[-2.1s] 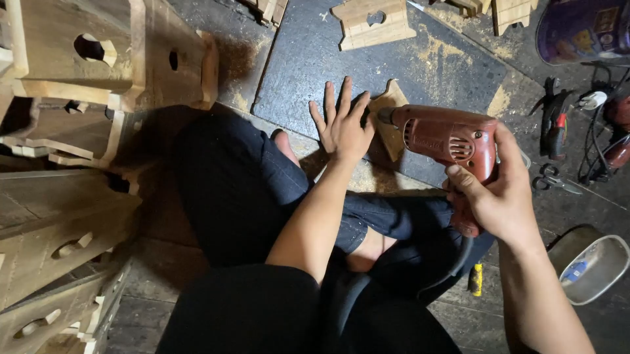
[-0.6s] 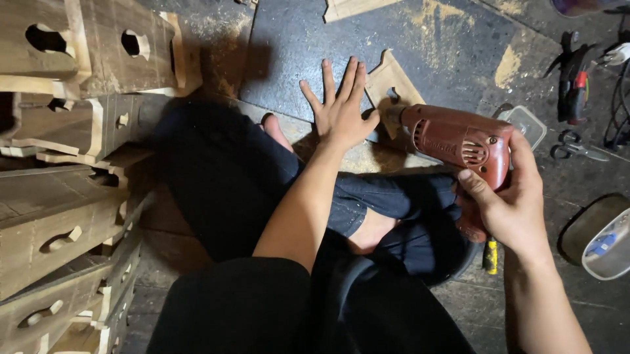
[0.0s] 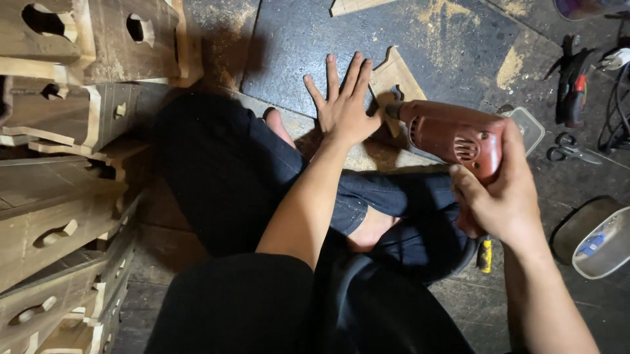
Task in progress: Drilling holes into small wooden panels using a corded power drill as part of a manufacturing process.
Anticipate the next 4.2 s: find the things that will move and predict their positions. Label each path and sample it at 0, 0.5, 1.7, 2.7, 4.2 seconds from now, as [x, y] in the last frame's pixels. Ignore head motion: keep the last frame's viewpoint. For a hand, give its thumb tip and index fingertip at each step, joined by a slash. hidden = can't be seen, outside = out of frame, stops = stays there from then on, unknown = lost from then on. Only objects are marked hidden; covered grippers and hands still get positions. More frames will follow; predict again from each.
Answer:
red corded power drill: [453, 136] [467, 144] [468, 192] [446, 176] [442, 117]
small wooden panel with cutout: [398, 93] [401, 97] [400, 112] [398, 111] [393, 106]
left hand: [380, 110]/[366, 61] [387, 123]/[366, 66] [389, 138]/[391, 98] [385, 143]/[388, 97] [368, 111]/[371, 74]
right hand: [460, 172]/[484, 118] [476, 179]/[507, 126] [470, 223]/[511, 191] [435, 212]/[476, 161] [438, 147]/[481, 94]

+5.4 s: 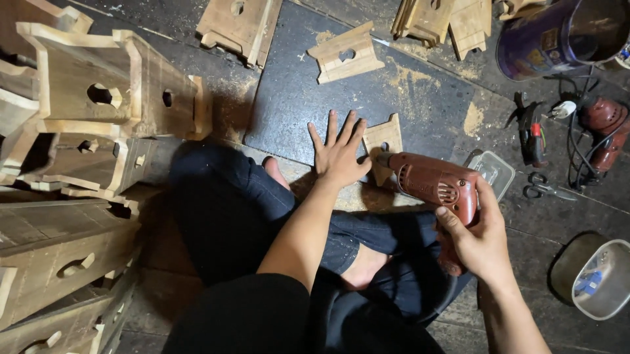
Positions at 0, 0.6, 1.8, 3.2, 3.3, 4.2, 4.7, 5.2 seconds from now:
red corded power drill: [433, 183] [426, 180] [493, 239] [489, 223] [491, 221] [479, 230] [445, 218] [443, 213]
small wooden panel with cutout: [384, 148] [386, 148] [367, 169] outside outside [253, 21] stops
small wooden panel with cutout: [345, 55] [345, 55] [345, 55] [345, 55] [345, 55] [369, 145] [374, 144] [377, 145]
left hand: [368, 161]/[362, 120] [374, 167]/[363, 120] [355, 176]/[350, 116] [273, 27]/outside [307, 21]/outside [372, 163]/[364, 127] [370, 171]/[358, 125] [375, 171]/[361, 125]
right hand: [442, 214]/[465, 174] [434, 213]/[454, 162] [489, 269]/[505, 245] [486, 254]/[503, 235] [487, 252]/[505, 233] [480, 264]/[500, 237] [448, 252]/[479, 220] [446, 246]/[475, 212]

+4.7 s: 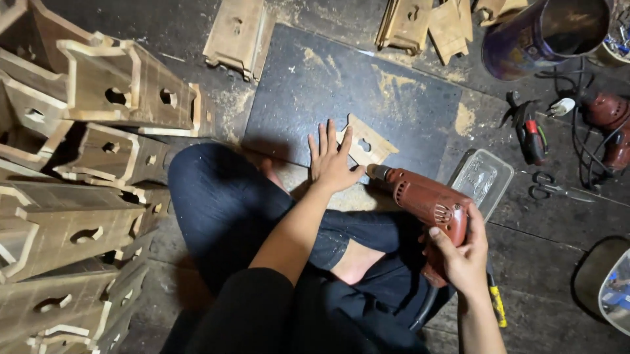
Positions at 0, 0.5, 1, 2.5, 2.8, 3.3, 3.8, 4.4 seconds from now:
red corded power drill: [429, 202] [426, 196] [403, 177] [390, 143] [379, 141] [413, 154] [408, 162] [390, 162]
left hand: [362, 168]/[346, 127] [367, 168]/[350, 126] [360, 169]/[351, 125] [350, 145]/[345, 124] [363, 150]/[347, 126] [358, 158]/[349, 125] [358, 157]/[349, 126] [368, 166]/[348, 129]
right hand: [435, 234]/[464, 200] [431, 228]/[457, 192] [403, 209]/[425, 161] [393, 170]/[414, 119] [382, 170]/[400, 118] [422, 182]/[439, 140] [412, 189]/[435, 149] [391, 191]/[412, 142]

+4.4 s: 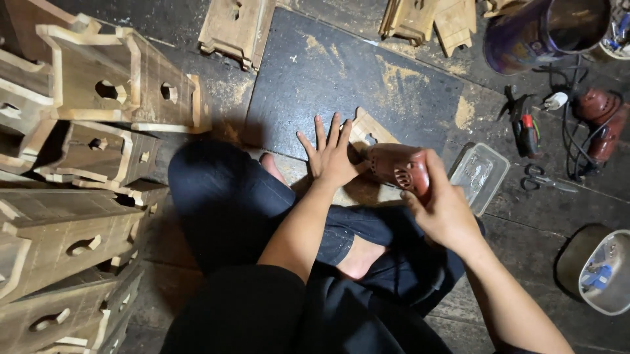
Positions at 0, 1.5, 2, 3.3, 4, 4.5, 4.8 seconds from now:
red corded power drill: [399, 167] [435, 187] [435, 185] [412, 136] [408, 136] [404, 130] [397, 127]
small wooden panel with cutout: [371, 138] [378, 134] [378, 135] [374, 128] stops
left hand: [367, 163]/[347, 123] [369, 157]/[364, 124] [376, 158]/[363, 123] [352, 130]/[347, 115] [352, 136]/[348, 116] [352, 137]/[349, 116] [360, 138]/[345, 112]
right hand: [399, 198]/[422, 147] [442, 213]/[470, 182] [438, 210]/[466, 178] [422, 164]/[438, 122] [417, 163]/[433, 118] [415, 156]/[423, 110] [401, 155]/[416, 105]

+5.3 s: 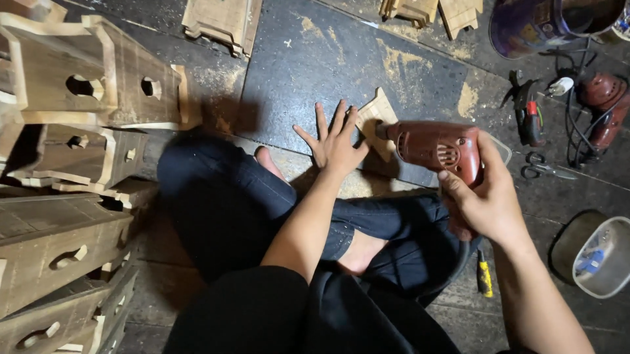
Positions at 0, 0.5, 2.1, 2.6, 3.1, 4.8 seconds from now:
red corded power drill: [437, 147] [430, 156] hidden hidden [457, 208] [478, 223]
small wooden panel with cutout: [379, 122] [380, 124] outside outside stops
bunch of wooden panels: hidden hidden outside outside outside [396, 104]
left hand: [366, 147]/[354, 109] [369, 145]/[354, 112] [290, 28]/outside outside outside [392, 98]/[347, 96]
right hand: [448, 179]/[467, 129] [441, 186]/[458, 139] unknown

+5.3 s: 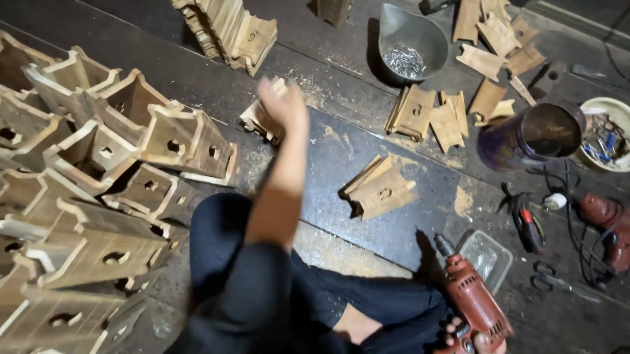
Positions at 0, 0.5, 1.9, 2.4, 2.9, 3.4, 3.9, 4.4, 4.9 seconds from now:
red corded power drill: [465, 298] [460, 295] [461, 310] [469, 315] [469, 315] [471, 316] [469, 314] [469, 317] [470, 326]
bunch of wooden panels: [381, 190] [381, 190] [381, 190] [381, 190] [400, 199] [402, 225] [403, 215] [404, 189] [355, 144]
bunch of wooden panels: [253, 41] [249, 43] [338, 130] [350, 150] [350, 150] [350, 150] [350, 150] [350, 150] hidden
left hand: [295, 87]/[268, 81] [236, 42]/[228, 61] [330, 136]/[309, 136] [351, 208]/[334, 178] [373, 215]/[375, 186] [374, 235]/[380, 203] [378, 233]/[377, 199] [384, 213]/[371, 177] [343, 172]/[324, 142]

